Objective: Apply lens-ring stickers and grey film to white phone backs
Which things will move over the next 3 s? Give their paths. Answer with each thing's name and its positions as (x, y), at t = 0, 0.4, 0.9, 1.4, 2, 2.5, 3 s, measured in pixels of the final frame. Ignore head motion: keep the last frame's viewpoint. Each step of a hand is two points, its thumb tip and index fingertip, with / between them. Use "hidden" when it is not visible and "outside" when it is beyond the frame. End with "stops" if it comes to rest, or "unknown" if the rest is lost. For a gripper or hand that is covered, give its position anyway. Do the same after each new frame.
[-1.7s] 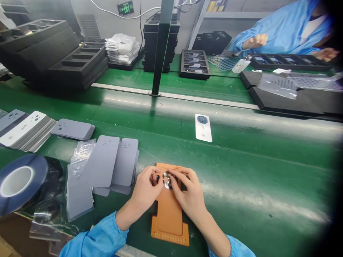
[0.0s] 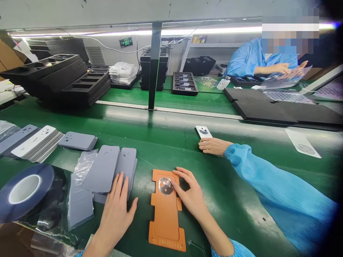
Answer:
white and grey phone back: (125, 170) (126, 172) (130, 180) (162, 203) (167, 206) (164, 203) (163, 200)
left hand: (133, 195)/(130, 176) (123, 199)/(133, 188) (123, 199)/(134, 194) (153, 232)/(163, 230) (156, 237)/(169, 225) (161, 241)/(169, 225) (161, 239)/(169, 225)
right hand: (172, 180)/(173, 173) (173, 181)/(172, 174) (172, 180)/(172, 174) (182, 178)/(178, 170) (175, 189)/(170, 179) (161, 201)/(165, 175) (152, 216)/(157, 182)

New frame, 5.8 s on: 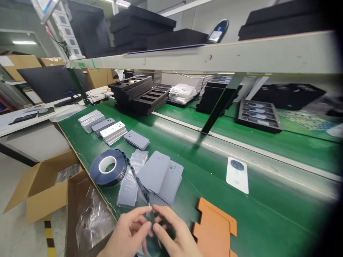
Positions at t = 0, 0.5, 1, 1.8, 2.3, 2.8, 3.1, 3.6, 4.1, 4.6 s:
round black lens-ring sticker: hidden (153, 204) (153, 208) (175, 216) (217, 225) stops
round black lens-ring sticker: hidden (141, 189) (141, 190) (142, 196) (143, 200) (143, 200) (143, 200) (143, 200) (143, 200) hidden
dark blue roll of sticker film: (108, 166) (109, 165) (109, 149) stops
left hand: (152, 222)/(153, 209) (125, 186)/(123, 190) (129, 194)/(126, 192) (175, 211)/(173, 215) (202, 219)/(203, 220) (209, 218)/(203, 215) (206, 219)/(202, 215) (206, 219)/(202, 216) (205, 219)/(202, 216) (190, 210)/(191, 199)
right hand: (155, 224)/(151, 209) (164, 218)/(157, 207) (166, 224)/(156, 213) (182, 214)/(177, 209) (225, 224)/(218, 219) (224, 224)/(216, 218) (225, 225)/(216, 218) (229, 224)/(226, 218) (226, 222)/(224, 219) (229, 220)/(227, 219)

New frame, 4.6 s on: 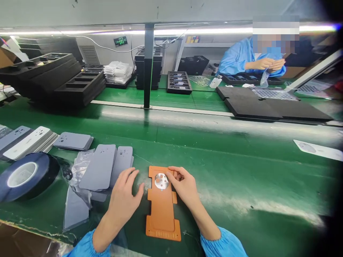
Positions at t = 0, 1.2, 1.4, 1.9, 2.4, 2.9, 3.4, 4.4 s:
white and grey phone back: (123, 162) (124, 166) (127, 167) (140, 174) (145, 175) (161, 191) (163, 201) (158, 194)
left hand: (139, 183)/(139, 173) (125, 187)/(131, 173) (124, 187)/(132, 173) (133, 193)/(144, 181) (137, 196)/(149, 185) (164, 235)/(169, 217) (153, 234)/(163, 225) (157, 234)/(162, 227)
right hand: (167, 172)/(168, 171) (167, 170)/(167, 169) (168, 173)/(168, 168) (170, 177)/(168, 167) (171, 177)/(169, 167) (169, 178)/(168, 162) (171, 186)/(167, 176) (152, 198)/(151, 178)

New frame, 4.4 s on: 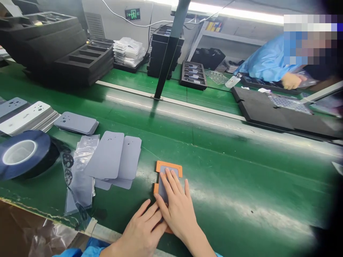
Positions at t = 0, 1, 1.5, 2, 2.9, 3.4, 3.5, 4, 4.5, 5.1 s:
round black lens-ring sticker: hidden (150, 174) (173, 121) (187, 124) stops
round black lens-ring sticker: hidden hidden hidden hidden (113, 187) (138, 212) (149, 219) (168, 193) (167, 177) (167, 177)
white and grey phone back: (165, 189) (147, 195) (173, 130) (187, 132) stops
left hand: (164, 229)/(168, 222) (141, 195)/(144, 178) unknown
right hand: (158, 193)/(159, 172) (156, 208)/(158, 190) (177, 132)/(179, 130) (172, 149)/(171, 146) (125, 206)/(118, 188) (122, 250)/(121, 219) (147, 232)/(144, 209) (172, 189)/(172, 183) (171, 174)/(169, 170) (171, 174)/(170, 169)

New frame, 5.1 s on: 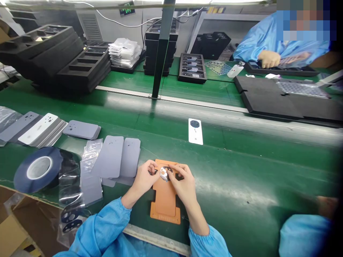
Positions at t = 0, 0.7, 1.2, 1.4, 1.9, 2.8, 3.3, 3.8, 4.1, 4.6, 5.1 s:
white and grey phone back: (130, 157) (130, 157) (130, 157) (130, 156) (136, 163) (167, 191) (166, 191) (164, 187) (163, 185) (164, 186) (156, 192)
left hand: (159, 172)/(157, 169) (158, 173)/(158, 170) (151, 175)/(154, 170) (139, 176)/(138, 163) (132, 181)/(141, 172) (161, 218)/(168, 205) (162, 218)/(167, 205) (165, 220)/(168, 205) (165, 218)/(168, 203) (165, 221)/(167, 204) (149, 192)/(150, 179)
right hand: (169, 170)/(168, 166) (174, 170)/(175, 166) (174, 173)/(176, 166) (174, 173)/(176, 166) (180, 171)/(179, 166) (174, 181)/(169, 168) (174, 181)/(169, 170) (161, 187)/(164, 168) (151, 192)/(158, 170) (160, 187)/(164, 170) (164, 202)/(162, 184)

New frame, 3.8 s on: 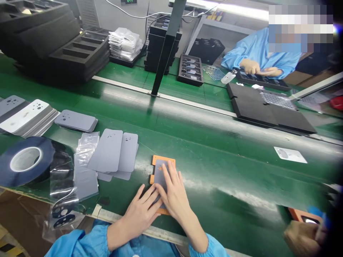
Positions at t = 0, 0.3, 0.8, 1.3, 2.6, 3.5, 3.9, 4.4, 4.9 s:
round black lens-ring sticker: hidden hidden hidden hidden (170, 117) (181, 120) stops
round black lens-ring sticker: hidden hidden hidden hidden hidden (111, 185) (121, 199) (101, 201) (150, 201)
white and grey phone back: (161, 181) (161, 180) (162, 180) (156, 186) (173, 125) (184, 127) stops
left hand: (161, 212)/(164, 198) (161, 210)/(165, 197) (161, 213)/(164, 198) (149, 186)/(149, 174) (67, 194)/(70, 194) (113, 198)/(108, 171) (114, 196)/(113, 197) (90, 203)/(96, 205) (146, 197)/(147, 190)
right hand: (158, 182)/(163, 163) (149, 187)/(156, 165) (158, 182)/(162, 165) (162, 195)/(160, 179) (167, 137)/(168, 136) (116, 213)/(112, 190) (124, 203)/(123, 202) (126, 199)/(120, 198) (155, 192)/(152, 189)

